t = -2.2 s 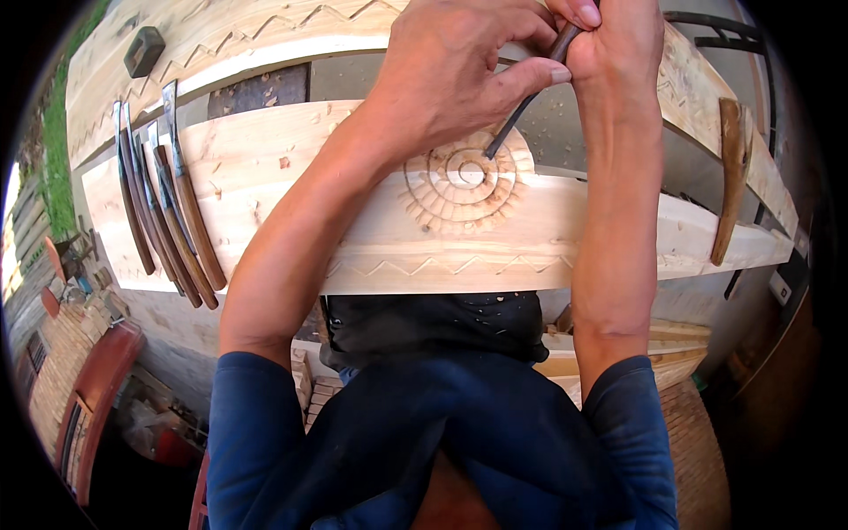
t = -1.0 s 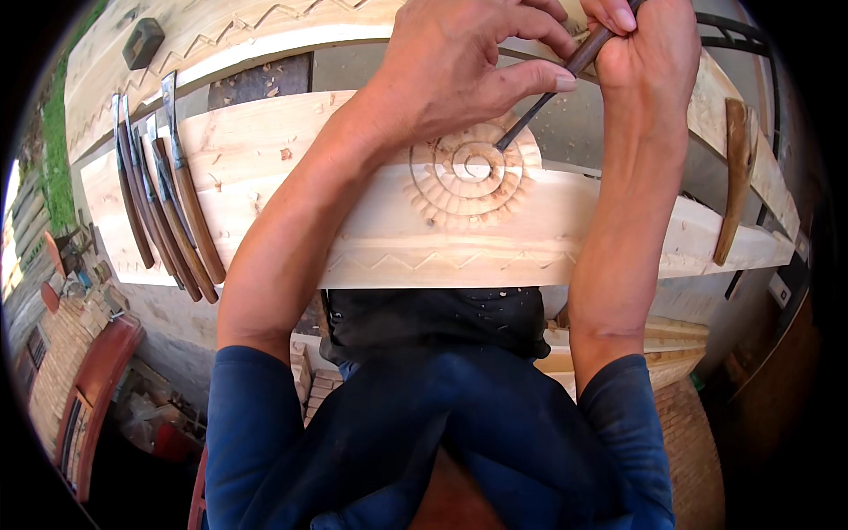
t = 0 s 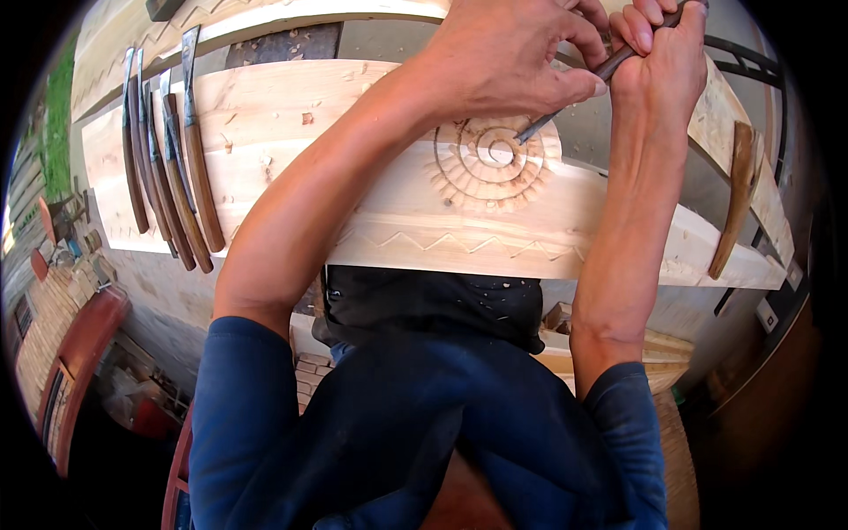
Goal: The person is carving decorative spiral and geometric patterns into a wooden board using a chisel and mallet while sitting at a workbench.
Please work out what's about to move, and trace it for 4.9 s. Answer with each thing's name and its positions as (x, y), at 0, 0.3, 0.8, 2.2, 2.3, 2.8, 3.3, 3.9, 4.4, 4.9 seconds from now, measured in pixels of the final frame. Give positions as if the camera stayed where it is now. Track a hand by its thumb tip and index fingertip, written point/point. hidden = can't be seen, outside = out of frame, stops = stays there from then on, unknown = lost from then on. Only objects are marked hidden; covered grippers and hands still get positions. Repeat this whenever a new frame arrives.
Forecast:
narrow carving chisel with dark wooden handle: (599, 76) (589, 72) (604, 67) (614, 65) (609, 49) (543, 22) (538, 21) (530, 20) (530, 20) (549, 29)
left hand: (578, 83)/(575, 60) (576, 85)/(574, 64) (584, 90)/(580, 65) (589, 83)/(581, 56) (590, 74)/(585, 44) (551, 34)/(534, 8) (545, 32)/(526, 13) (534, 27)/outside (530, 39)/(513, 10) (538, 54)/(533, 26)
right hand: (675, 6)/(655, 14) (688, 3)/outside outside outside unknown

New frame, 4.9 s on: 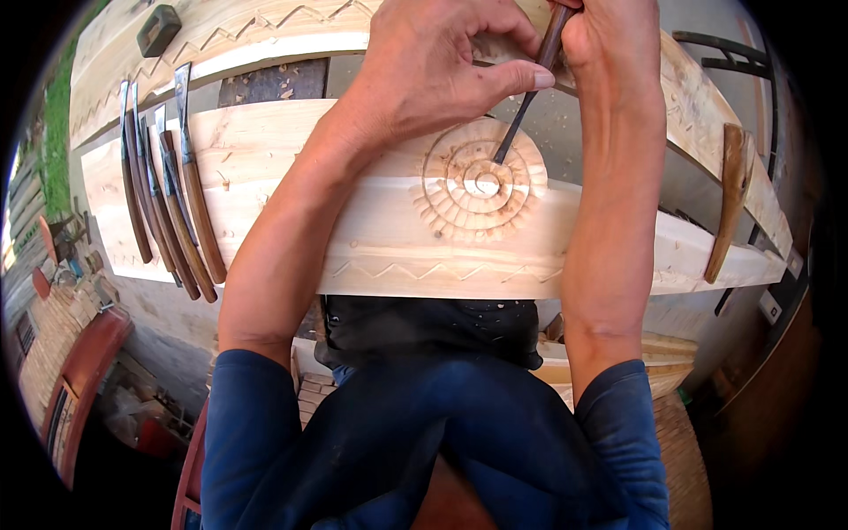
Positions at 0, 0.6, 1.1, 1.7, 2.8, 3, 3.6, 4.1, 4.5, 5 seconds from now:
narrow carving chisel with dark wooden handle: (546, 56) (549, 56) (545, 56) (569, 58) (549, 56) (540, 51) (529, 60) (575, 61) stops
left hand: (535, 83)/(530, 55) (540, 82)/(531, 49) (534, 70)/(524, 35) (551, 87)/(542, 47) (544, 85)/(537, 45) (539, 72)/(518, 34) (522, 72)/(499, 42) (555, 103)/(551, 61) (544, 99)/(546, 66) (547, 97)/(552, 66)

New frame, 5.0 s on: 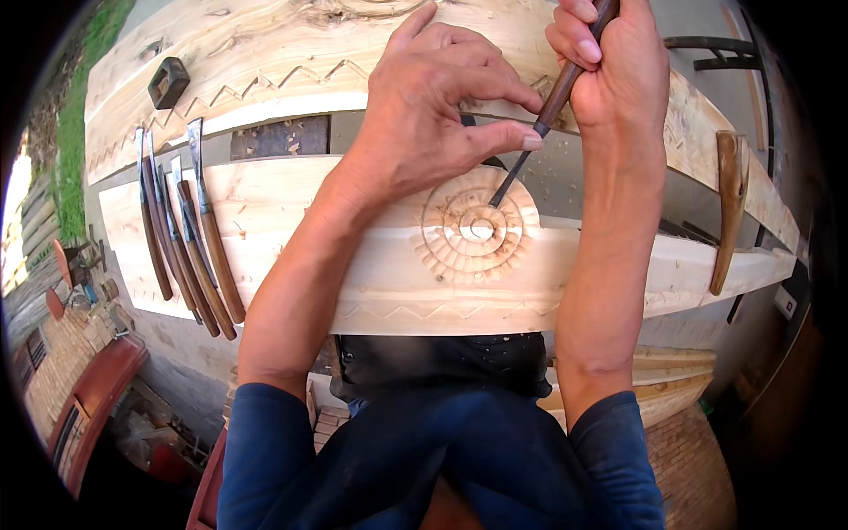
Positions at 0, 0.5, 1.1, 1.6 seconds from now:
narrow carving chisel with dark wooden handle: (555, 101) (553, 102) (552, 106) (538, 102)

